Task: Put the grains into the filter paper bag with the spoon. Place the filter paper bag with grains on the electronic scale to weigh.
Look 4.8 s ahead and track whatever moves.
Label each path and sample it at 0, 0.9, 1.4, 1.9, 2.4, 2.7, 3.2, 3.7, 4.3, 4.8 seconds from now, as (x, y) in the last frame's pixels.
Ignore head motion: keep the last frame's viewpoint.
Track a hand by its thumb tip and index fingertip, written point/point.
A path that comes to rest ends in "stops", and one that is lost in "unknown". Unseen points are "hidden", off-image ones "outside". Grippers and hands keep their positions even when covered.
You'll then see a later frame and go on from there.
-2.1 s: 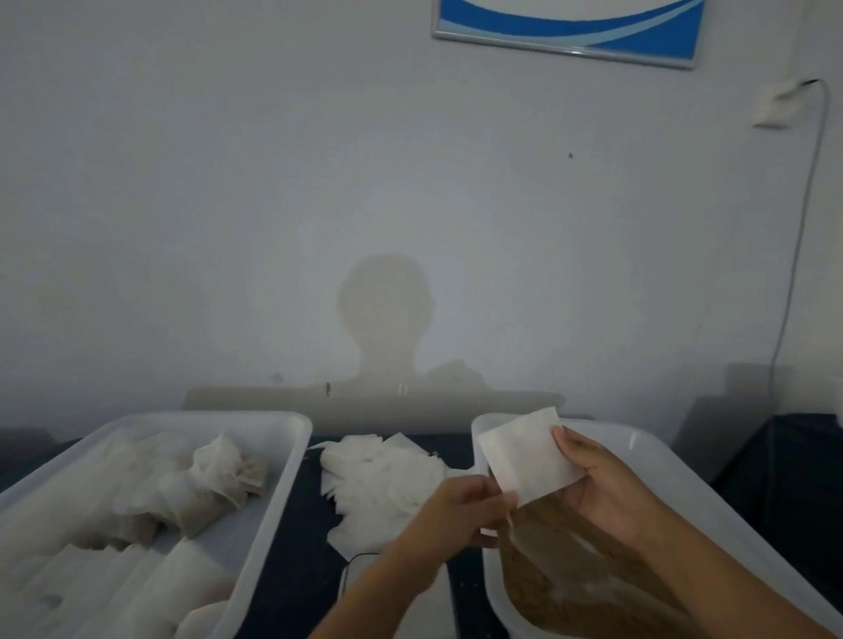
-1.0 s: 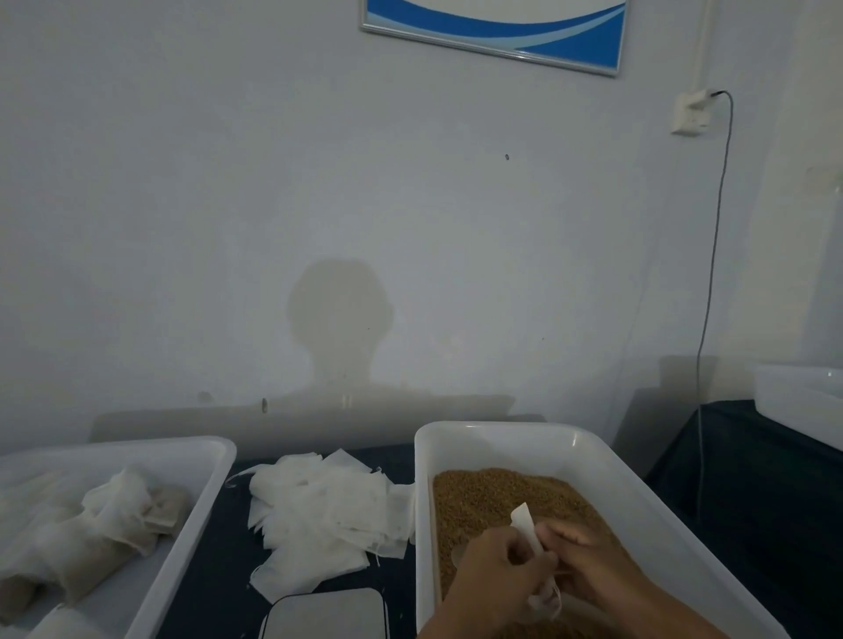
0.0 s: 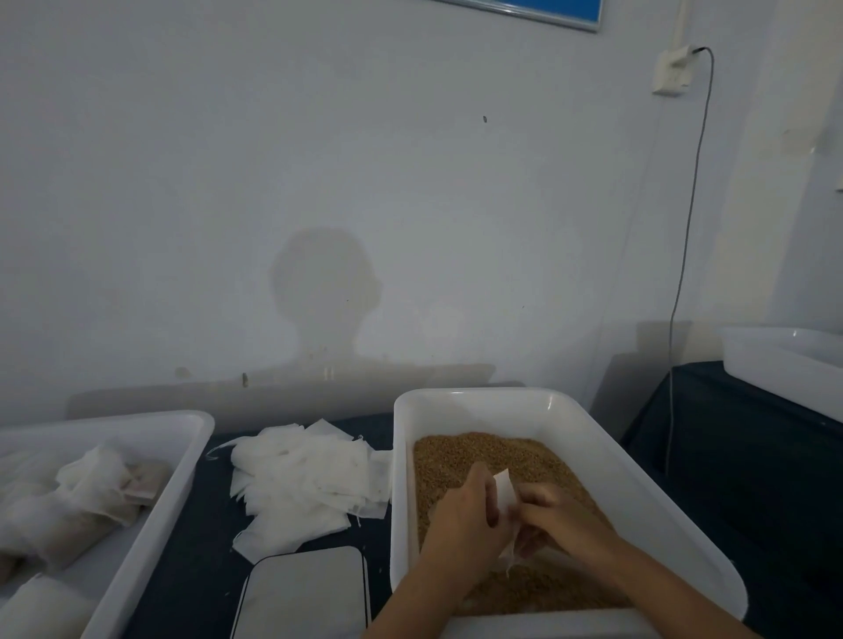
white filter paper bag: (506, 507) (427, 454) (450, 468) (453, 475) (476, 494) (478, 524) (470, 528) (462, 525) (463, 530) (469, 505)
clear plastic scoop: (535, 536) (524, 508) (588, 505) (545, 464) (569, 470) (549, 508) (547, 505) (544, 500) (549, 495) (560, 490)
left hand: (504, 508)/(498, 509) (424, 469)/(429, 466) (440, 475)/(444, 466) (446, 484)/(450, 471) (450, 474)/(465, 473) (456, 488)/(457, 482) (467, 481)/(466, 493) (461, 484)/(459, 501) (461, 483)/(461, 494) (443, 451)/(443, 469)
right hand: (507, 509)/(494, 516) (549, 513)/(555, 489) (602, 484)/(611, 475) (562, 458)/(568, 451) (611, 495)/(610, 492) (615, 529)/(598, 521) (598, 501)/(586, 498) (588, 484)/(575, 479) (595, 483)/(580, 477) (615, 503)/(607, 508)

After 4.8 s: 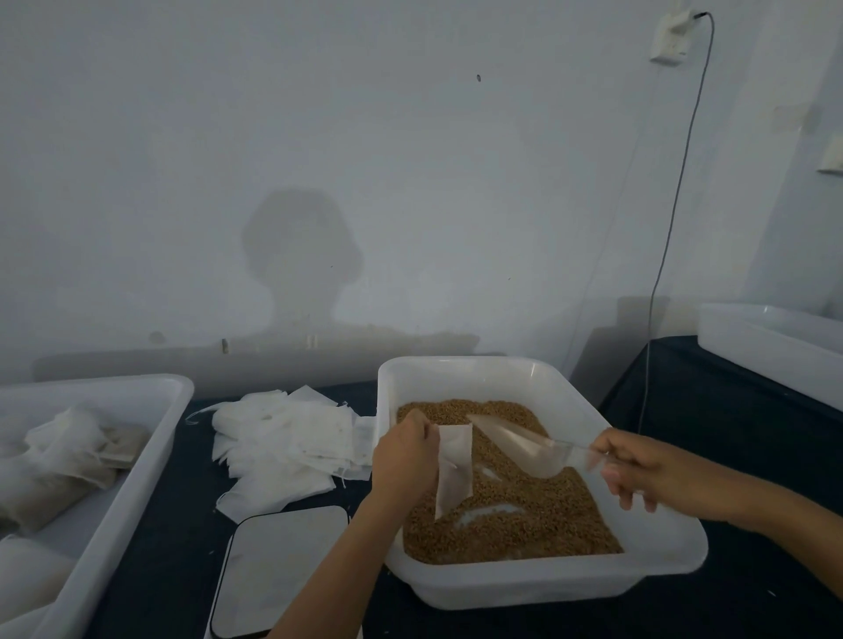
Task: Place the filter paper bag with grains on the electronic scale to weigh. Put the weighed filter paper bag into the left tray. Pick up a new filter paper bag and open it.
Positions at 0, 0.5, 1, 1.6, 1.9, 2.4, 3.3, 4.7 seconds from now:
white filter paper bag: (453, 466) (455, 464) (447, 456) (312, 465) (283, 537) (287, 536) (287, 536) (439, 414)
clear plastic scoop: (543, 452) (518, 474) (514, 492) stops
left hand: (429, 415)/(429, 432) (442, 421)/(444, 437) (434, 409)/(437, 428) (300, 450)/(292, 471) (278, 506)/(249, 538) (254, 506)/(244, 492) (265, 508)/(263, 484) (402, 384)/(402, 393)
right hand: (595, 463)/(587, 468) (548, 489)/(544, 458) (455, 428)/(469, 437) (323, 422)/(338, 445) (303, 476)/(303, 492) (324, 488)/(305, 465) (321, 505)/(307, 475) (434, 434)/(435, 418)

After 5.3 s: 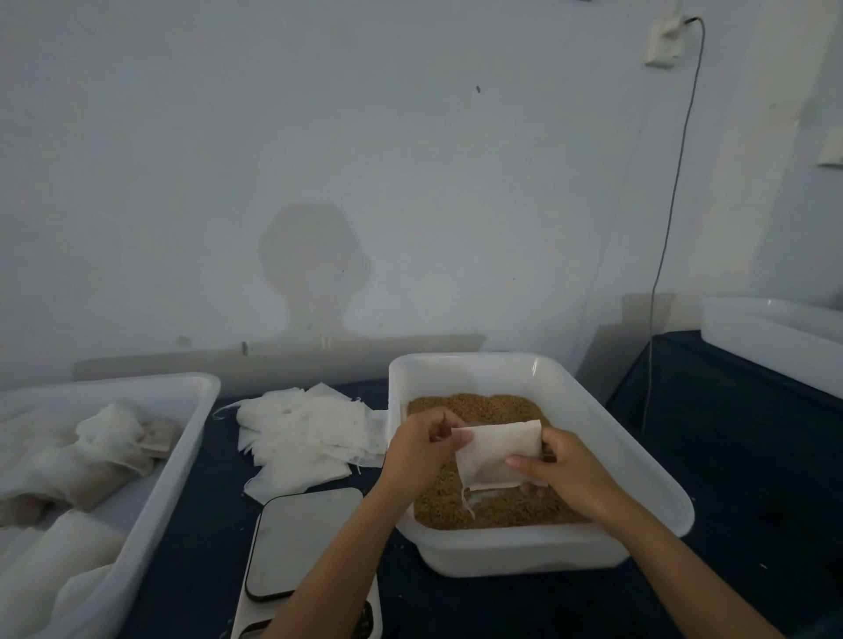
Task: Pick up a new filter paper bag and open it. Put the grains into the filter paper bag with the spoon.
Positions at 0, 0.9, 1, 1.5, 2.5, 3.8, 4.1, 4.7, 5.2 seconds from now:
white filter paper bag: (498, 456) (513, 409) (507, 406) (423, 391) (304, 517) (320, 515) (320, 515) (264, 453) (48, 454)
left hand: (470, 429)/(467, 438) (480, 396)/(478, 392) (487, 396)/(480, 394) (398, 374)/(382, 390) (278, 484)/(258, 465) (297, 478)/(290, 489) (308, 484)/(299, 494) (255, 431)/(242, 442) (46, 436)/outside
right hand: (503, 460)/(505, 440) (506, 426)/(497, 410) (497, 420)/(485, 402) (427, 406)/(412, 386) (352, 460)/(338, 448) (350, 471)/(348, 460) (345, 475)/(343, 478) (287, 411)/(286, 415) (93, 391)/(84, 400)

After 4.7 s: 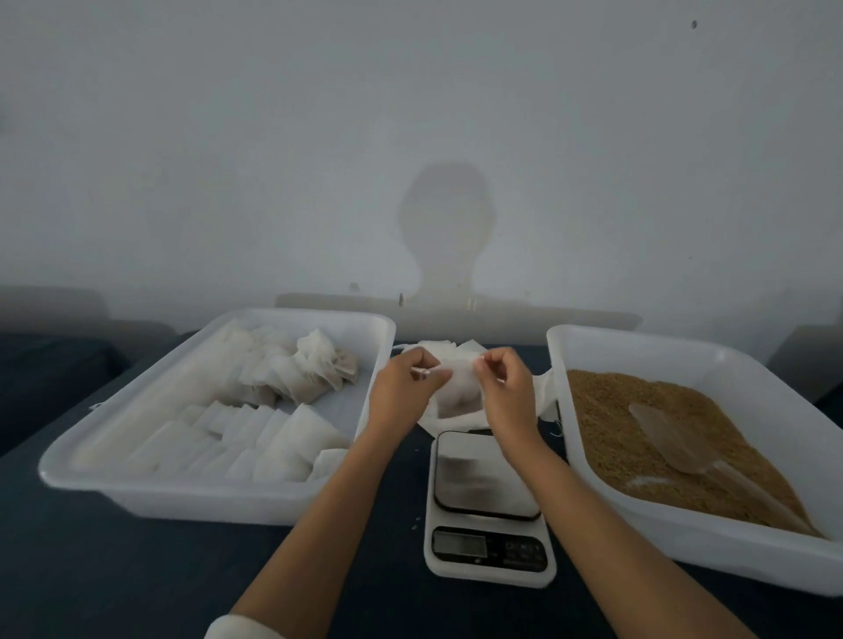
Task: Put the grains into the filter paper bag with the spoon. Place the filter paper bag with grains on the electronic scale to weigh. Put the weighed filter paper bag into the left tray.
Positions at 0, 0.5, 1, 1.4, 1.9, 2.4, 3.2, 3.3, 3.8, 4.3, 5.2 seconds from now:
white filter paper bag: (457, 389) (311, 357) (229, 396) hidden hidden hidden hidden hidden hidden hidden hidden
white filter paper bag: hidden hidden hidden hidden (472, 386) (488, 381) (681, 411) (698, 435) (691, 438) (678, 437) (675, 444)
left hand: (444, 368)/(436, 376) (299, 343)/(270, 355) (208, 393)/(200, 394) (210, 375)/(205, 362) (257, 359)/(262, 353) (306, 341)/(311, 336) (714, 417)/(677, 414) (711, 427)/(686, 426) (703, 442)/(687, 447) (685, 431)/(672, 438) (668, 426)/(665, 425)
right hand: (472, 356)/(471, 360) (328, 314)/(324, 320) (251, 400)/(244, 383) (333, 346)/(322, 339) (474, 389)/(485, 371) (502, 364)/(506, 370) (660, 378)/(663, 393) (666, 390)/(676, 411) (668, 404)/(679, 419) (669, 407)/(671, 416) (668, 427)/(670, 421)

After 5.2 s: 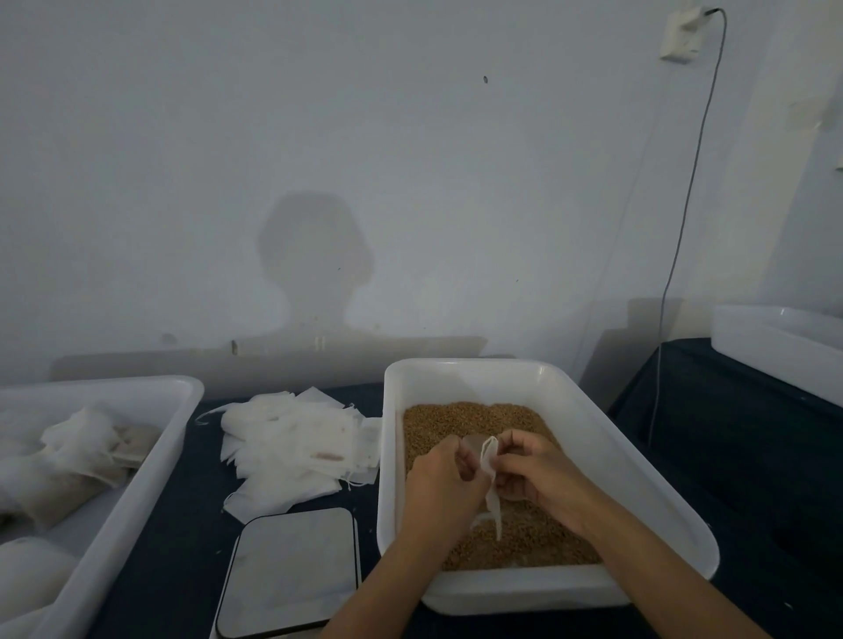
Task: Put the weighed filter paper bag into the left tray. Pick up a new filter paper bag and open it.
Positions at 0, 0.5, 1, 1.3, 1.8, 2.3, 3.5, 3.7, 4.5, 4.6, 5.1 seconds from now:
clear plastic scoop: (474, 448) (499, 464) (518, 476) (531, 479) (469, 483) (493, 456) (552, 464) (550, 463) (555, 455) (555, 448) (534, 463)
white filter paper bag: (491, 482) (483, 455) (444, 457) (440, 442) (437, 436) (428, 423) (470, 500) (474, 495) (473, 502) (473, 499) (459, 471)
left hand: (484, 464)/(478, 466) (467, 451)/(472, 455) (423, 444)/(431, 444) (419, 438)/(427, 428) (414, 435)/(420, 423) (410, 423)/(416, 413) (484, 467)/(485, 447) (483, 464)/(485, 447) (472, 466)/(477, 446) (466, 457)/(471, 441) (441, 431)/(449, 421)
right hand: (486, 464)/(487, 458) (490, 459)/(486, 447) (558, 483)/(556, 478) (588, 453)/(577, 448) (482, 475)/(496, 482) (518, 461)/(534, 465) (609, 456)/(613, 443) (604, 450)/(611, 439) (615, 444)/(618, 435) (620, 442)/(624, 437) (544, 467)/(567, 479)

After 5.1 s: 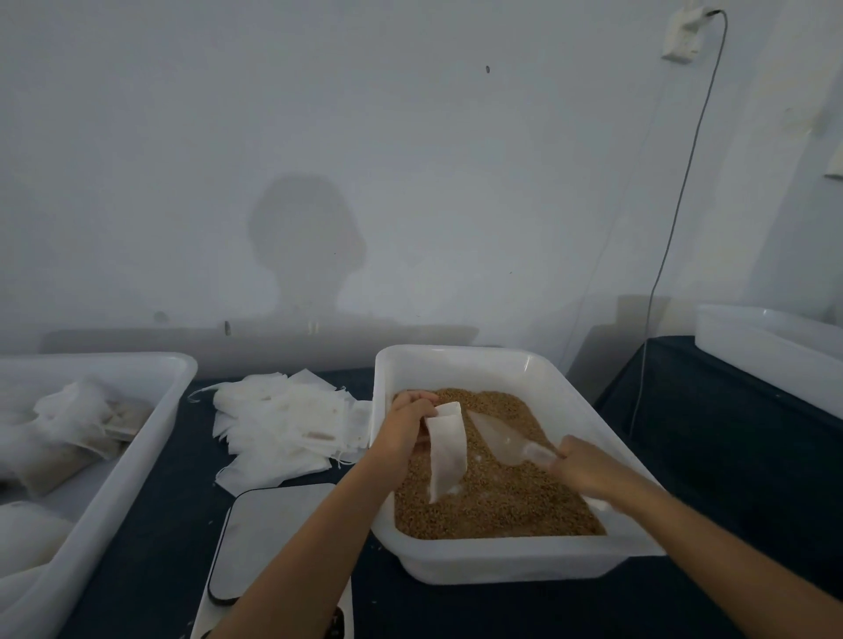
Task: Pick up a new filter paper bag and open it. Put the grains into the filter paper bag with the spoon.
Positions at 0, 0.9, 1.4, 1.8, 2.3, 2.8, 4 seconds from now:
clear plastic scoop: (519, 447) (504, 459) (493, 468) stops
white filter paper bag: (447, 451) (397, 430) (275, 487) (281, 510) (280, 522) (280, 522) (173, 426)
left hand: (431, 413)/(439, 404) (371, 373)/(385, 387) (272, 478)/(258, 492) (276, 501)/(264, 497) (213, 487)/(204, 475) (227, 491)/(219, 479) (174, 386)/(152, 397)
right hand: (528, 450)/(550, 463) (408, 404)/(407, 410) (301, 447)/(304, 470) (311, 483)/(303, 481) (321, 485)/(318, 452) (335, 485)/(330, 455) (180, 377)/(181, 383)

